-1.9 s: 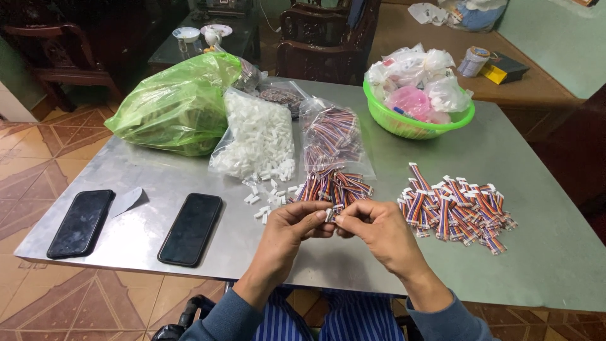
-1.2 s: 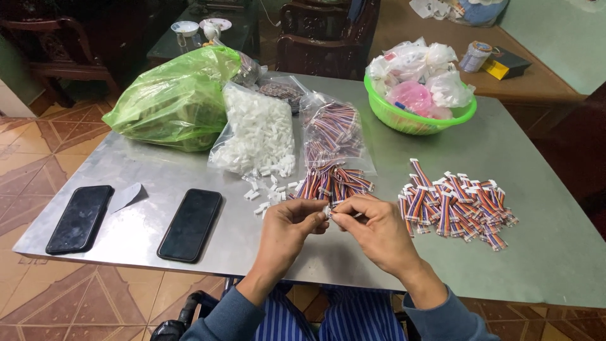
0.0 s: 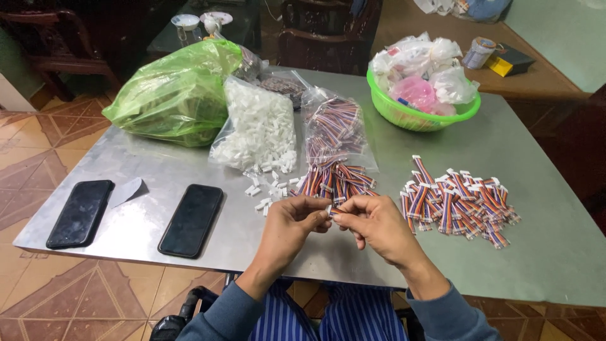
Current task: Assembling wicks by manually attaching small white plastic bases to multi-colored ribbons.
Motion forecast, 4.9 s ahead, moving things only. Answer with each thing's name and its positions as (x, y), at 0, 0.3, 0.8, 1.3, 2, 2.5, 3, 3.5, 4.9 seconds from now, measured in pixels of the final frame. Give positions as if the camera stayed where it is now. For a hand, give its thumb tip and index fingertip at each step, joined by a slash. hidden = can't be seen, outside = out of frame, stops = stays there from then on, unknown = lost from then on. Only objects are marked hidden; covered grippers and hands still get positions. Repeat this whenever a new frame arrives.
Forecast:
multi-colored ribbon: (338, 213) (337, 211) (340, 223) (334, 213) (332, 213) (332, 212) (330, 213) (331, 228) (332, 209)
small white plastic base: (329, 210) (329, 210) (324, 207) (327, 206) (325, 206) (327, 205) (322, 205) (317, 203) (337, 189)
left hand: (328, 213)/(328, 203) (327, 213)/(329, 202) (322, 201)/(326, 206) (325, 205)/(326, 218) (321, 202)/(322, 218) (323, 205)/(325, 217) (319, 202)/(317, 218) (315, 199)/(312, 215) (338, 239)/(324, 192)
right hand: (336, 219)/(336, 220) (334, 217)/(332, 215) (331, 211)/(329, 209) (331, 210)/(328, 217) (325, 216)/(330, 224) (326, 215)/(328, 223) (325, 217)/(327, 224) (321, 223)/(326, 231) (325, 220)/(331, 225)

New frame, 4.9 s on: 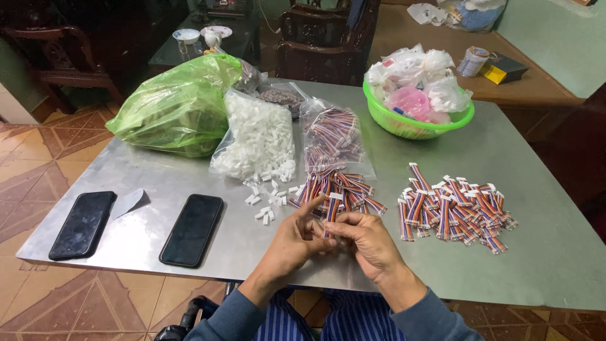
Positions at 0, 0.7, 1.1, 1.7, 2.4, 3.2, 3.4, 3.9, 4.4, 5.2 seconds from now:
multi-colored ribbon: (331, 216) (341, 222) (415, 200) hidden hidden hidden hidden hidden hidden hidden
small white plastic base: (336, 196) (343, 201) (416, 178) hidden hidden hidden hidden hidden hidden hidden
multi-colored ribbon: (373, 204) (373, 204) (373, 204) (372, 201) (343, 204) (331, 212) (332, 213) (339, 225) (336, 242) (324, 222)
left hand: (338, 246)/(324, 199) (342, 238)/(335, 243) (317, 217)/(316, 220) (317, 217)/(316, 218) (336, 227)/(331, 214) (331, 225)/(321, 197) (333, 228)/(321, 195) (339, 241)/(329, 206) (328, 215)/(329, 213) (320, 224)/(317, 215)
right hand: (324, 227)/(331, 232) (335, 213)/(343, 222) (410, 188)/(418, 185) (363, 210)/(365, 210) (337, 213)/(342, 219) (325, 222)/(326, 225) (326, 223)/(328, 225) (336, 214)/(335, 212) (323, 222)/(328, 231) (323, 225)/(319, 225)

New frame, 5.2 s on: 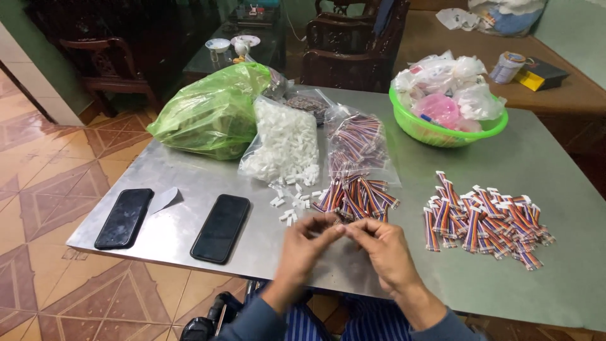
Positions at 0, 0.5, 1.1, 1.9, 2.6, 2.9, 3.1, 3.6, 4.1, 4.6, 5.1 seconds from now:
small white plastic base: hidden hidden (336, 215) (343, 221) stops
left hand: (342, 230)/(339, 220) (280, 214)/(277, 217) (336, 219)/(336, 214) (341, 219)/(342, 214) (342, 223)/(347, 215) (344, 224)/(349, 216) (344, 229)/(348, 216) (343, 227)/(348, 216) stops
right hand: (345, 231)/(341, 231) (352, 221)/(352, 229) (357, 221)/(354, 226) (354, 225)/(351, 230) (355, 226)/(355, 234) (356, 228)/(358, 238) (357, 228)/(359, 238) (352, 227)/(353, 239) (355, 222)/(360, 236) (352, 229)/(359, 239) (353, 225)/(351, 229)

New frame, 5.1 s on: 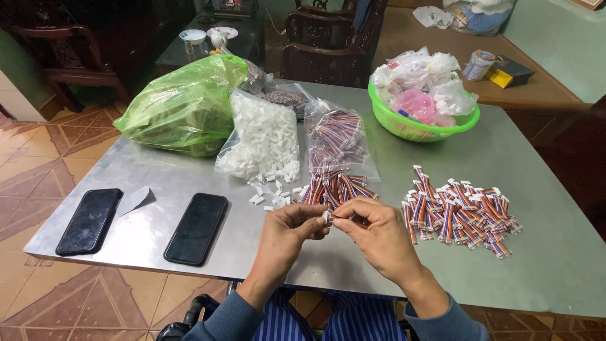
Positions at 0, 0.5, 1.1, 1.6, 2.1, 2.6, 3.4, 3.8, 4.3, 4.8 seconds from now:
multi-colored ribbon: (337, 219) (337, 219) (338, 220) (338, 220) (334, 220) (331, 219) (327, 223) stops
left hand: (326, 219)/(328, 210) (327, 220)/(330, 211) (327, 220)/(331, 211) (326, 219)/(329, 210) (322, 219)/(329, 211) (319, 211)/(325, 219) (316, 209)/(319, 228) (316, 210)/(316, 230) (318, 214)/(322, 229) (312, 215)/(314, 232)
right hand: (334, 220)/(332, 224) (334, 219)/(338, 225) (337, 218)/(340, 228) (335, 223)/(339, 231) (331, 221)/(333, 226) (326, 223)/(326, 222) (324, 220)/(324, 229) (320, 227)/(325, 233) (322, 225)/(324, 232) (316, 229)/(319, 235)

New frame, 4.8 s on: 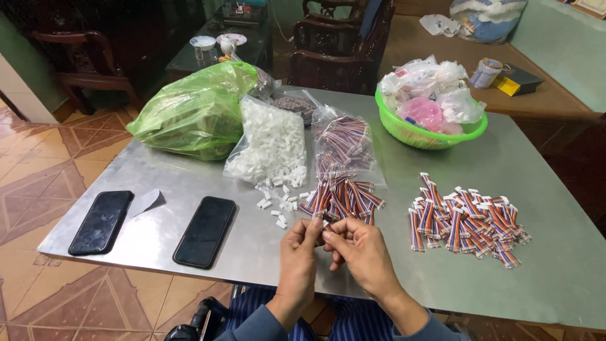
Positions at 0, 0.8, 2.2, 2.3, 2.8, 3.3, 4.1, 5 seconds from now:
multi-colored ribbon: hidden hidden (336, 231) (337, 233) (336, 256) (325, 223) (334, 222) (340, 218)
left hand: (318, 220)/(321, 237) (323, 226)/(326, 222) (338, 251)/(328, 215) (340, 255)/(332, 219) (330, 225)/(330, 229) (318, 225)/(315, 231) (282, 228)/(277, 226) (329, 216)/(329, 216)
right hand: (323, 234)/(326, 240) (349, 213)/(354, 208) (329, 226)/(331, 231) (331, 226)/(331, 227) (324, 238)/(330, 244) (320, 232)/(318, 237) (335, 220)/(339, 231) (343, 217)/(343, 227)

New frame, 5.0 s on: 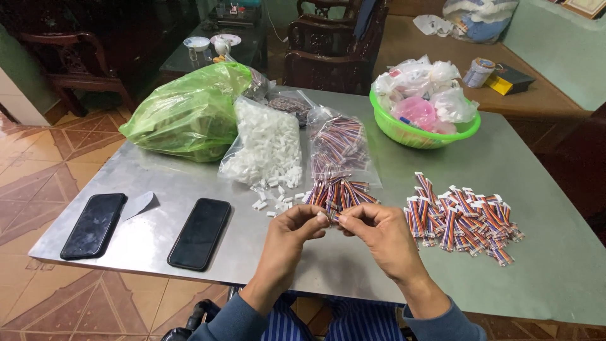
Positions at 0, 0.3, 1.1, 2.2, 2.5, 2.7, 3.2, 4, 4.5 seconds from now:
multi-colored ribbon: (336, 219) (336, 218) (339, 219) (340, 223) (340, 226) (341, 228) (343, 227) (340, 224) (341, 237)
small white plastic base: (322, 217) (326, 214) (329, 217) (333, 222) (332, 223) (335, 225) (335, 225) (332, 221) (328, 221)
left hand: (325, 217)/(325, 217) (321, 214)/(328, 203) (326, 216)/(333, 207) (330, 224)/(332, 213) (330, 224)/(333, 213) (334, 226)/(336, 215) (332, 226)/(336, 216) (329, 225)/(333, 215) (325, 218)/(327, 227)

